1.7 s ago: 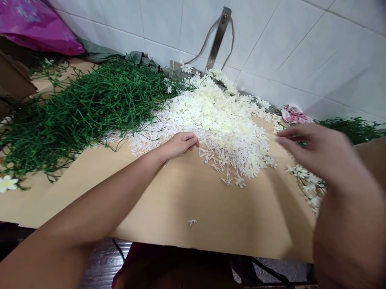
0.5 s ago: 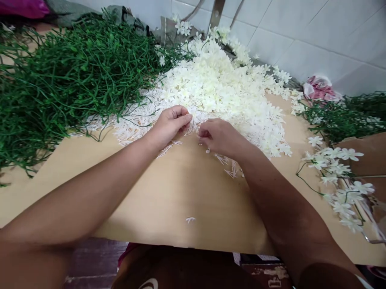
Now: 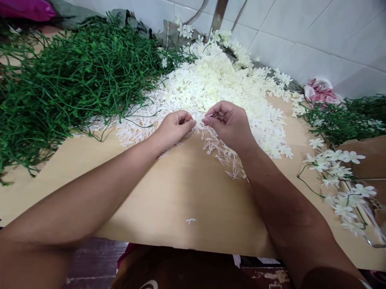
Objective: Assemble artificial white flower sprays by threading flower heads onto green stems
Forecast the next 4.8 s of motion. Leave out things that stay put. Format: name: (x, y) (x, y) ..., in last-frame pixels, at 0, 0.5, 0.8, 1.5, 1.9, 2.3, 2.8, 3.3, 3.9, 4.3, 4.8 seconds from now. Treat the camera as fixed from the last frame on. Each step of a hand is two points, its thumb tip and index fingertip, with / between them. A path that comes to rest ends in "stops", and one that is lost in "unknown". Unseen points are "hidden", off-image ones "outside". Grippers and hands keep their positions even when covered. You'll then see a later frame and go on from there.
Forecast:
forked green stem: hidden hidden hidden hidden hidden (150, 125) (157, 79) (172, 110) (186, 136) (186, 135) (188, 137)
white flower head: (198, 121) (196, 121) (196, 122) (201, 122) (198, 123) (191, 130) (167, 155) (202, 119) (202, 126) (203, 127) (198, 129)
left hand: (197, 123)/(191, 127) (196, 124)/(191, 128) (195, 125)/(192, 128) (197, 124)/(195, 122) (196, 124)/(194, 125) (152, 118)/(151, 118) (147, 84)/(154, 83) (183, 96)/(175, 101) (202, 127)/(195, 129) (201, 128)/(194, 129) (199, 125)/(189, 132)
right hand: (205, 119)/(209, 119) (201, 122)/(203, 126) (201, 124)/(204, 127) (202, 123)/(208, 121) (195, 125)/(202, 119) (191, 130)/(197, 130) (164, 159)/(173, 154) (206, 114)/(210, 115) (204, 122)/(208, 126) (203, 122)/(208, 126) (194, 132)/(205, 130)

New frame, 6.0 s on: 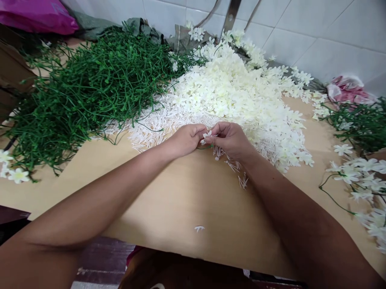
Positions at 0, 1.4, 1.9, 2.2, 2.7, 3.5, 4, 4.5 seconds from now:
forked green stem: (198, 144) (194, 143) (189, 157) (191, 155) (194, 134) (197, 137) stops
white flower head: (206, 137) (218, 155) (208, 175) (208, 174) (205, 160) (205, 148) stops
white flower head: hidden hidden hidden hidden hidden hidden (194, 92) (206, 119)
left hand: (206, 133)/(202, 142) (203, 141)/(198, 145) (198, 161)/(196, 161) (201, 152)/(198, 155) (202, 126)/(202, 124) (192, 111)/(196, 108) (193, 95)/(189, 97) (210, 121)/(201, 122)
right hand: (201, 143)/(211, 139) (236, 157)/(229, 150) (208, 136)/(206, 140) (219, 124)/(221, 128) (213, 130)/(214, 134) (213, 118)/(215, 122) (217, 113)/(219, 116) (210, 119)/(212, 121)

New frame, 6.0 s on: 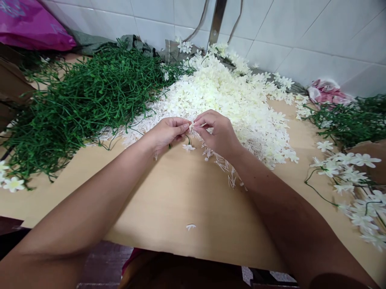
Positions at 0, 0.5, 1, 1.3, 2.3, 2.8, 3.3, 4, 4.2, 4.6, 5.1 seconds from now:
forked green stem: (185, 137) (185, 137) (185, 137) (185, 137) (171, 123) (156, 114) (89, 108) (171, 154) (176, 152) stops
white flower head: (189, 148) (189, 148) (189, 148) (189, 148) (191, 138) (184, 133) (50, 103) (186, 168) (190, 165) (190, 168) (191, 169)
white flower head: (192, 127) (192, 125) (194, 128) (192, 129) (193, 132) (188, 129) (138, 155) (197, 143) (201, 141) (200, 141) (198, 142)
left hand: (195, 128)/(190, 131) (192, 127)/(189, 128) (199, 131)/(192, 132) (186, 132)/(186, 134) (173, 115)/(171, 115) (138, 74)/(137, 81) (101, 60)/(105, 69) (191, 143)/(190, 142) (198, 142)/(194, 141) (197, 142)/(195, 142) (199, 145)/(195, 142)
right hand: (196, 128)/(196, 131) (198, 126)/(198, 131) (196, 129)/(197, 130) (193, 129)/(196, 127) (186, 136)/(195, 133) (185, 128)/(194, 128) (134, 164)/(147, 156) (198, 143)/(205, 143) (198, 143)/(205, 143) (199, 141)/(206, 143) (200, 144)/(204, 147)

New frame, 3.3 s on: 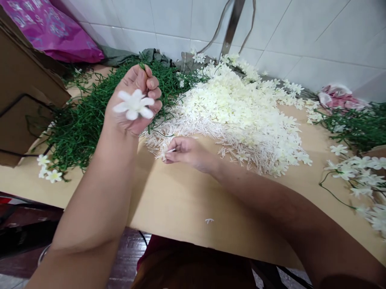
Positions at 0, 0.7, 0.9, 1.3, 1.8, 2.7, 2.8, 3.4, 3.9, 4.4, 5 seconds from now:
forked green stem: (148, 108) (192, 151) (197, 150) (196, 151) (196, 152) (197, 153) (199, 153) (200, 152) (203, 153) (201, 158) (271, 129)
white flower head: (134, 104) (204, 165) (206, 162) (207, 165) (208, 167) (208, 167) (211, 168) (211, 164) (211, 165) (209, 171) (257, 147)
white flower head: (164, 152) (215, 143) (218, 141) (216, 141) (214, 142) (213, 144) (215, 143) (218, 140) (221, 142) (217, 148) (295, 133)
left hand: (155, 73)/(153, 79) (208, 143)/(207, 142) (214, 143)/(210, 141) (212, 143)/(211, 142) (215, 145)/(211, 143) (214, 145)/(211, 145) (216, 145)/(211, 146) (221, 140)/(213, 148) (228, 142)/(214, 150) (224, 145)/(213, 152) (219, 127)/(215, 143)
right hand: (161, 159)/(170, 153) (216, 142)/(221, 143) (216, 142)/(221, 143) (217, 141)/(222, 143) (216, 144)/(220, 147) (210, 146)/(220, 145) (212, 146)/(221, 144) (220, 142)/(222, 140) (220, 146)/(225, 143) (214, 152)/(223, 147) (302, 170)/(310, 166)

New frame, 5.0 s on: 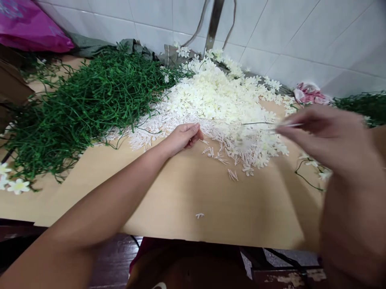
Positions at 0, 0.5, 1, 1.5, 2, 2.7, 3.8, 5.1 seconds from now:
forked green stem: hidden hidden hidden (163, 102) (164, 78) (192, 146) (187, 149) (183, 149)
left hand: (205, 123)/(202, 140) (206, 126)/(202, 139) (156, 131)/(155, 130) (159, 105)/(159, 106) (168, 78)/(157, 74) (200, 134)/(199, 136) (194, 131)/(195, 135) (191, 121)/(189, 122)
right hand: (281, 161)/(287, 157) (226, 157)/(222, 157) (209, 135)/(208, 137) (209, 138)/(207, 138) (211, 134)/(212, 140) (220, 125)/(222, 127) (215, 112)/(214, 115) (199, 120)/(201, 122)

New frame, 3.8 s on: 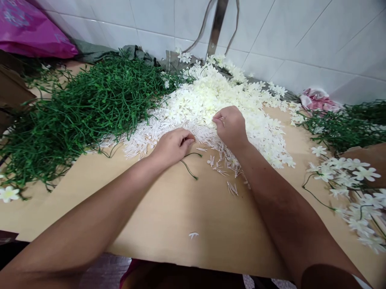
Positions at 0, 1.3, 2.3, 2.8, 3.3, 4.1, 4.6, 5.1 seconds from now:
left hand: (192, 140)/(193, 144) (189, 130)/(186, 131) (185, 127)/(182, 128) (188, 132)/(186, 133) (187, 131)/(187, 131) (198, 132)/(189, 127) (189, 134)/(189, 129) (191, 135)/(188, 130)
right hand: (216, 119)/(215, 123) (198, 129)/(199, 131) (197, 125)/(198, 126) (194, 129)/(197, 134) (197, 129)/(197, 135) (195, 127)/(197, 133) (193, 129)/(196, 135) (190, 131)/(195, 137)

